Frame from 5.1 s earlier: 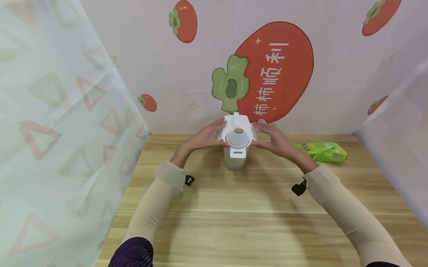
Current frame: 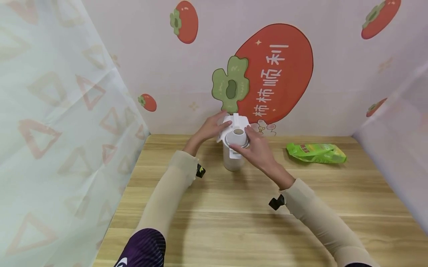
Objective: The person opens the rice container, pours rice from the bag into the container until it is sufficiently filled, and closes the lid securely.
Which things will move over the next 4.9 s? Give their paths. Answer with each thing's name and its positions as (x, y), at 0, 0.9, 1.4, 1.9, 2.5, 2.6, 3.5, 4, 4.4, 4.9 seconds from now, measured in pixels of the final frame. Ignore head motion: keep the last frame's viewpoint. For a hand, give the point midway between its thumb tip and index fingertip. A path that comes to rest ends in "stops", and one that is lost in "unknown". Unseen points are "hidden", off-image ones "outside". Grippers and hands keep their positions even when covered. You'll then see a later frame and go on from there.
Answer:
left hand: (229, 116) (227, 122) (223, 127) (222, 126) (229, 119) (229, 120) (220, 129) (220, 130) (224, 130) (227, 134)
right hand: (235, 138) (239, 138) (245, 138) (247, 137) (244, 140) (244, 141) (248, 137) (248, 136) (252, 136) (260, 138)

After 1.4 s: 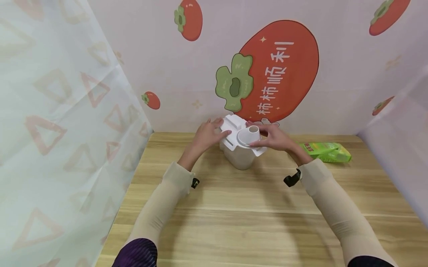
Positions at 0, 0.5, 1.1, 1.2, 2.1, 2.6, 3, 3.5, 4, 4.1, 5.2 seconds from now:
left hand: (226, 125) (225, 124) (233, 117) (233, 118) (224, 128) (223, 128) (228, 129) (230, 133) stops
right hand: (249, 136) (250, 135) (248, 139) (248, 139) (251, 135) (251, 134) (256, 134) (263, 136) (262, 138) stops

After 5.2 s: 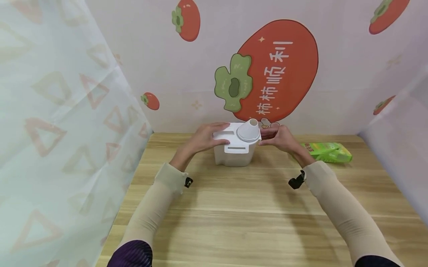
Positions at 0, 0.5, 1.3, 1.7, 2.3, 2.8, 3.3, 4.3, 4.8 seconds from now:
left hand: (229, 134) (229, 134) (227, 125) (225, 127) (225, 135) (222, 130) (224, 122) (225, 130) (225, 133)
right hand: (258, 137) (258, 136) (252, 129) (249, 126) (247, 122) (249, 121) (251, 127) (247, 121) (243, 119)

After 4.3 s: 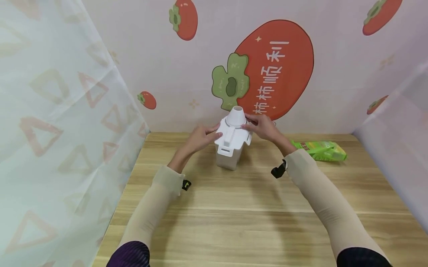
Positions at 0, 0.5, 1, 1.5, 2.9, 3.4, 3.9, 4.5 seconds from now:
right hand: (244, 120) (240, 119) (242, 121) (247, 123) (247, 135) stops

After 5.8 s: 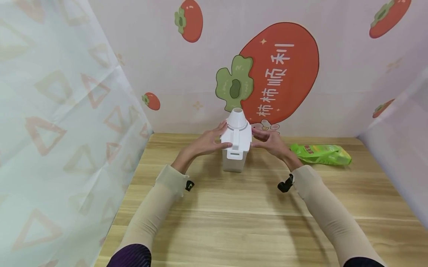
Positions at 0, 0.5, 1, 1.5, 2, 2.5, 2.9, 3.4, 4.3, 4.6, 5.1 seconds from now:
right hand: (251, 136) (251, 136) (250, 137) (251, 137) (251, 136) (251, 136) (251, 137) (252, 131) (237, 144) (238, 144) (239, 139)

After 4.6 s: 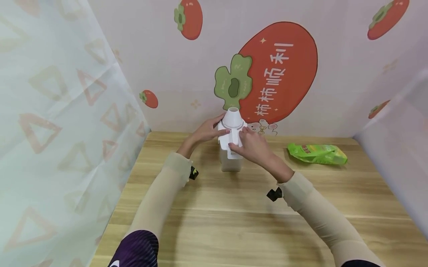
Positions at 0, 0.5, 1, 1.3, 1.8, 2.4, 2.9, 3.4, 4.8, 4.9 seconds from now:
left hand: (229, 121) (224, 123) (223, 126) (222, 126) (226, 125) (222, 130) (222, 135) stops
right hand: (236, 144) (237, 138) (244, 135) (244, 135) (241, 141) (244, 140) (246, 138) (247, 137) (259, 137) (261, 137)

